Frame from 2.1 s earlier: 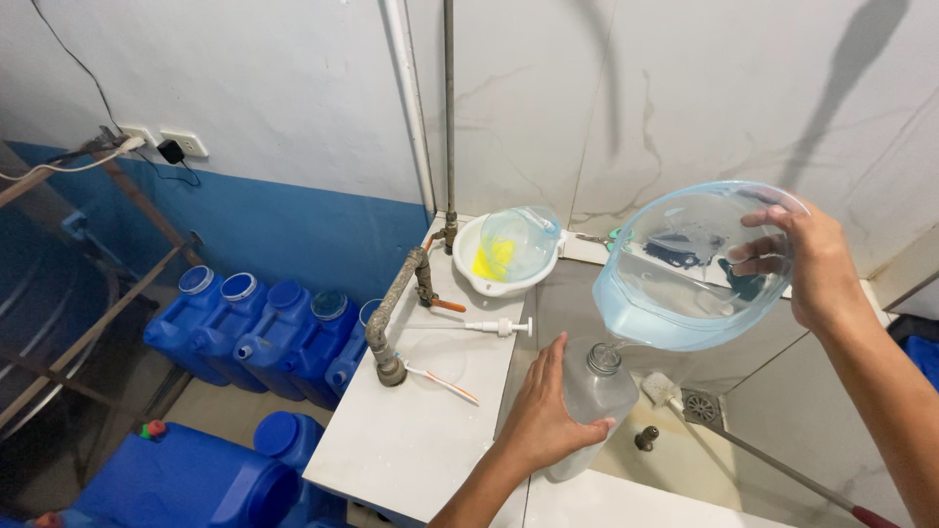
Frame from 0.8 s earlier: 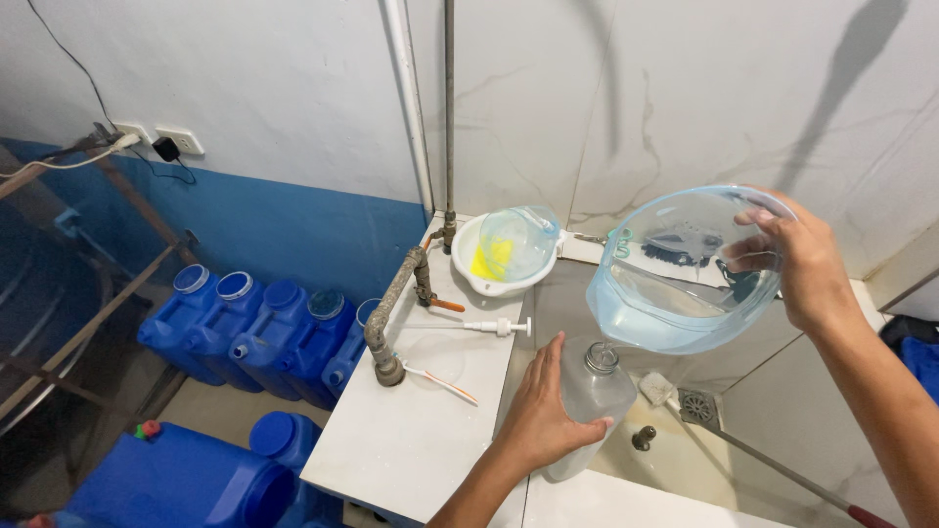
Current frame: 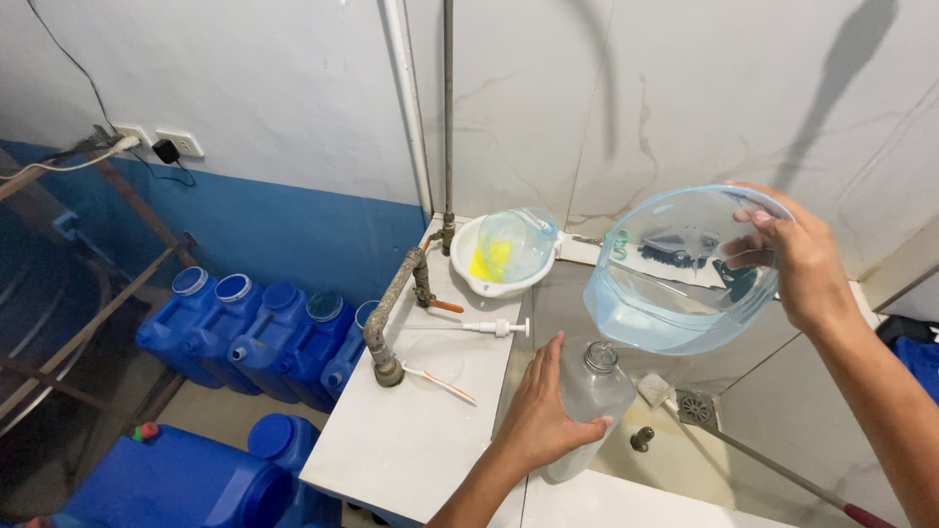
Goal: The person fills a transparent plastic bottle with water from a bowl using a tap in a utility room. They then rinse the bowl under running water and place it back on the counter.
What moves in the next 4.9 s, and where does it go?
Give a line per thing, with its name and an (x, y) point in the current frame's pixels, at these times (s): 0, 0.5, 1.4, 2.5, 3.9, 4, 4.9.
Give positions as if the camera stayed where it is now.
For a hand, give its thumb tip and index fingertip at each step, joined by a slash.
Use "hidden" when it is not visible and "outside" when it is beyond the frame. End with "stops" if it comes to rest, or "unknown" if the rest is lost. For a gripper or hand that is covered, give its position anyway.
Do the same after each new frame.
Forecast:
translucent light blue plastic bowl: (685, 270) (685, 272) (684, 271) (682, 274) (680, 275) (680, 275) (679, 294)
left hand: (606, 427)/(551, 334) (607, 426)/(551, 334) (606, 425)/(549, 333) (603, 423)/(545, 331) (604, 419)/(545, 328) (604, 418)/(546, 328) (609, 404)/(547, 319)
right hand: (765, 219)/(735, 194) (765, 221)/(732, 189) (761, 220)/(725, 183) (761, 227)/(726, 182) (746, 243)/(700, 173) (746, 245)/(699, 174) (734, 279)/(671, 212)

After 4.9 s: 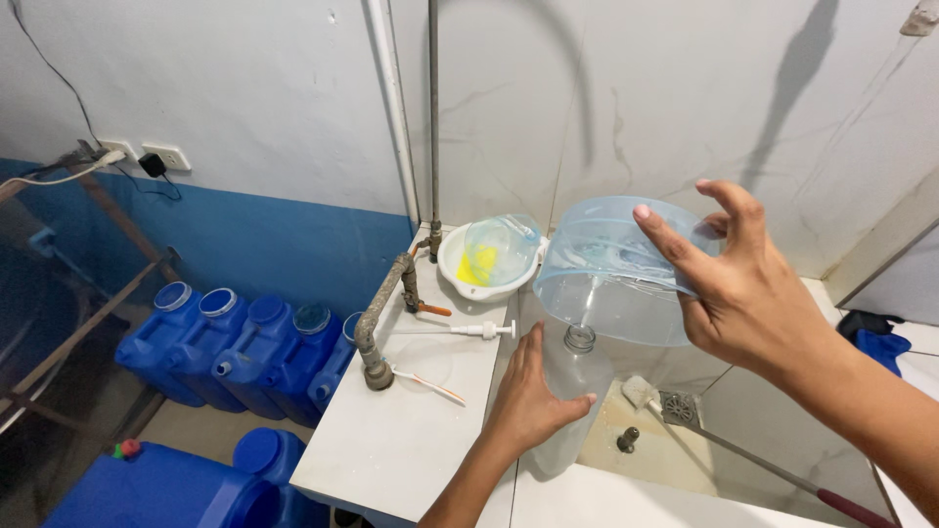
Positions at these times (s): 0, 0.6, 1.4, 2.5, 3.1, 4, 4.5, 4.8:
translucent light blue plastic bowl: (628, 271) (667, 303) (585, 406) stops
clear plastic dispenser bottle: (569, 399) (521, 361) (374, 394) (503, 307) (517, 323) (492, 311) (479, 307) (476, 227)
white dispenser pump with tube: (487, 330) (487, 330) (487, 330) (610, 153) (532, 283) (493, 246) (482, 250) (480, 123)
left hand: (591, 404)/(530, 323) (534, 353)/(471, 283) (385, 384)/(318, 327) (511, 327)/(461, 269) (535, 341)/(492, 276) (510, 308)/(459, 260) (497, 309)/(447, 264) (488, 207)/(438, 152)
right hand: (697, 275)/(636, 213) (712, 296)/(707, 300) (576, 341)/(582, 333) (638, 180)/(612, 166) (529, 277)/(539, 281) (520, 283)/(517, 262) (476, 275)/(488, 252) (608, 262)/(600, 262)

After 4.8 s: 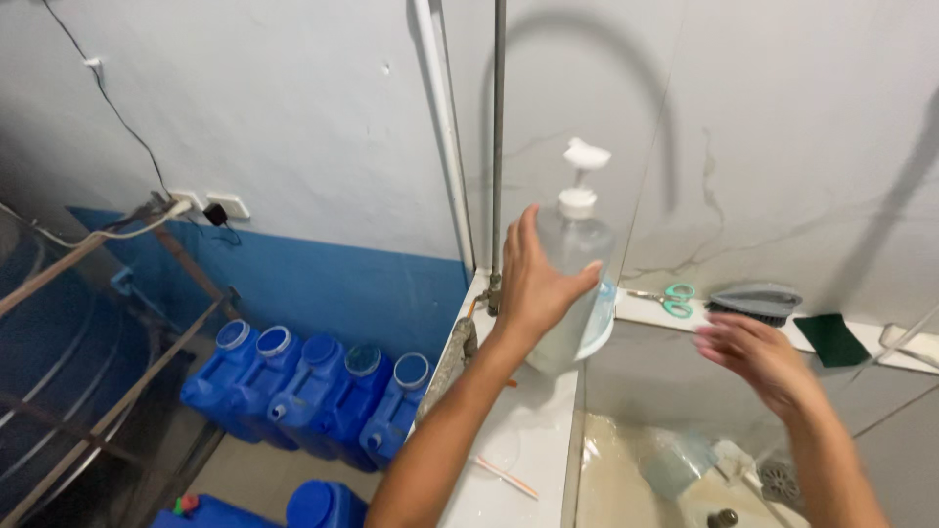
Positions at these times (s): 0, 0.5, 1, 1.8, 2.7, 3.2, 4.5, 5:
translucent light blue plastic bowl: (675, 465) (675, 465) (675, 465) (728, 468) (804, 449) (838, 450) (780, 432) (836, 426)
clear plastic dispenser bottle: (566, 286) (531, 232) (518, 242) stops
white dispenser pump with tube: (581, 179) (549, 173) (519, 198) stops
left hand: (590, 274)/(530, 212) (564, 225)/(526, 188) (575, 244)/(534, 217) (753, 447)/(757, 455) (804, 393)/(751, 376) (829, 386)/(808, 383) (786, 396)/(785, 400) (804, 485)/(821, 487)
right hand: (726, 325)/(711, 320) (864, 364)/(848, 368) (842, 379)/(827, 383) (814, 395)/(803, 404) (789, 411)/(774, 413) (805, 471)/(786, 456) (838, 378)/(830, 386) (846, 380)/(850, 391)

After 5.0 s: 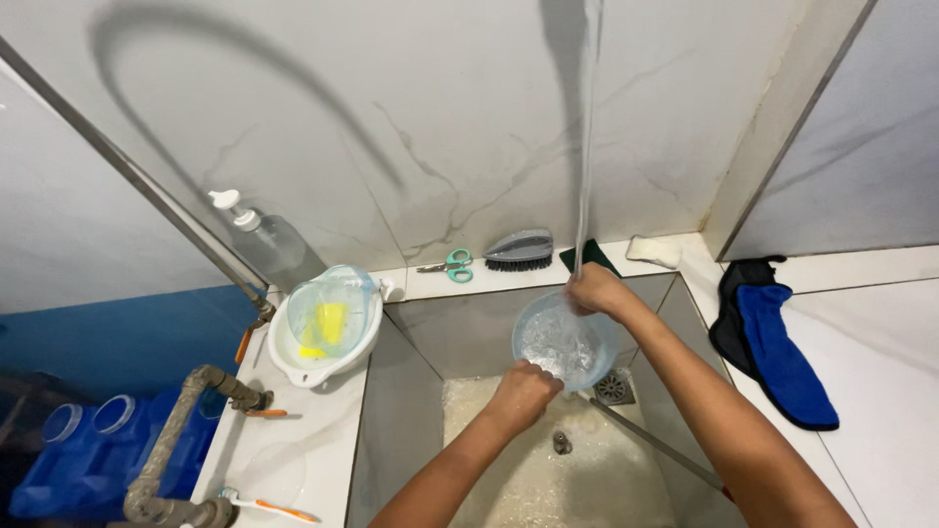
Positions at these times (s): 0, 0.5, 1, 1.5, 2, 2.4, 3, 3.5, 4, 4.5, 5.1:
translucent light blue plastic bowl: (565, 339) (546, 369) (588, 354) (568, 308) (575, 319) (547, 361) (530, 331) (572, 343) (600, 278) (586, 323) (578, 328)
left hand: (547, 400)/(559, 398) (557, 357)/(560, 352) (574, 299)/(578, 307) (544, 355)/(557, 347) (530, 371)/(543, 354) (544, 342)/(548, 342) (491, 312)/(503, 315) (572, 310)/(571, 312) (556, 310)/(550, 285) (542, 308)/(548, 301) (537, 320)/(559, 317)
right hand: (569, 294)/(573, 303) (570, 292)/(565, 303) (573, 280)/(568, 294) (599, 359)/(582, 345) (580, 370)/(567, 362) (561, 290)/(551, 299) (568, 280)/(562, 295) (568, 293)/(556, 290) (582, 333)/(569, 325) (559, 328)/(553, 324) (560, 301)/(553, 306)

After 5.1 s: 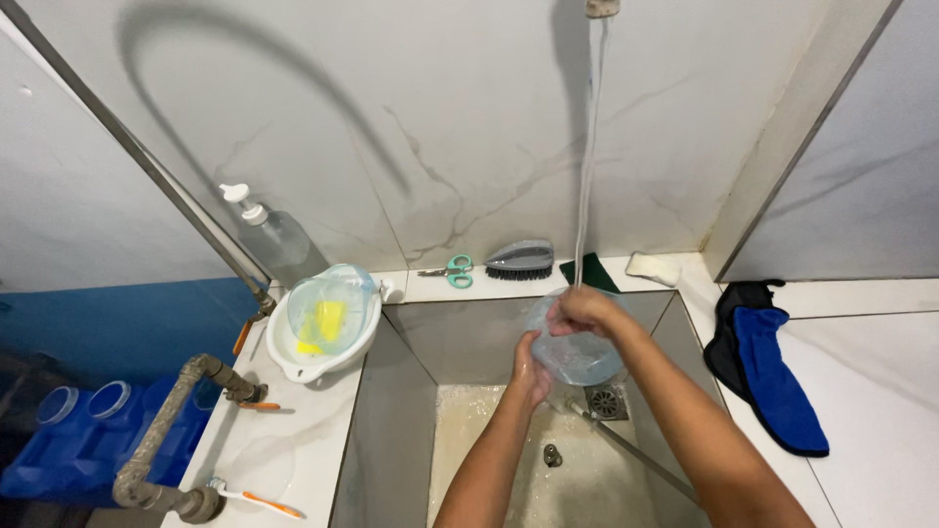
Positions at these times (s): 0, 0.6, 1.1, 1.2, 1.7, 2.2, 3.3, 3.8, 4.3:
translucent light blue plastic bowl: (577, 340) (590, 342) (591, 346) (589, 347) (436, 462) (295, 504) hidden hidden outside
left hand: (536, 330)/(559, 328) (561, 310)/(543, 296) (562, 305)/(558, 300) (569, 311)/(553, 298) (482, 452)/(488, 398) (470, 435)/(458, 424) outside outside outside
right hand: (560, 312)/(553, 317) (568, 285)/(560, 298) (570, 283)/(561, 295) (571, 280)/(561, 291) (571, 404)/(569, 395) outside outside outside outside

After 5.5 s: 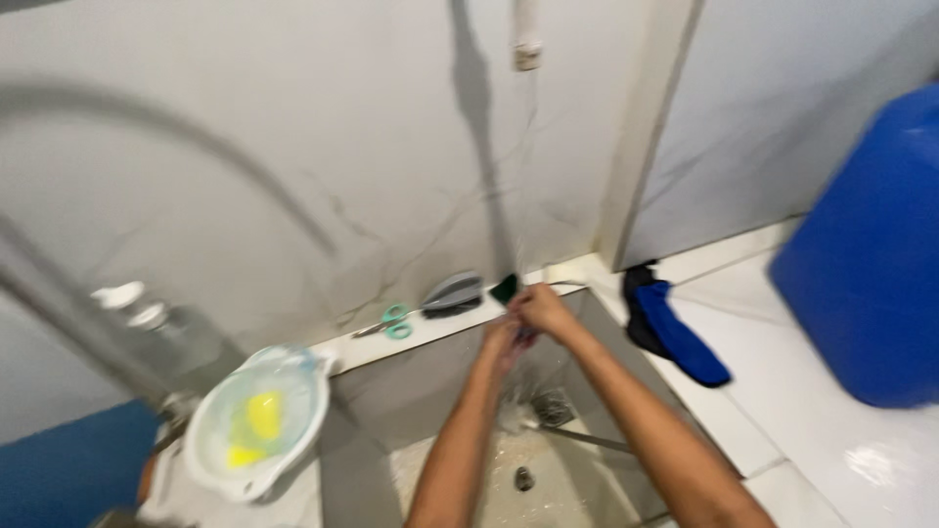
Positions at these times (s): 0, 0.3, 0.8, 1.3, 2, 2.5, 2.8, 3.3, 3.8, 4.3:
translucent light blue plastic bowl: outside outside outside outside outside outside outside outside outside (498, 408)
small blue jug cap: (521, 336) (514, 320) (931, 381) hidden hidden hidden outside hidden hidden hidden
left hand: (519, 320)/(523, 309) (517, 318)/(520, 307) outside/(928, 359) outside outside outside unknown
right hand: (517, 311)/(507, 314) (528, 319)/(521, 316) outside outside outside unknown

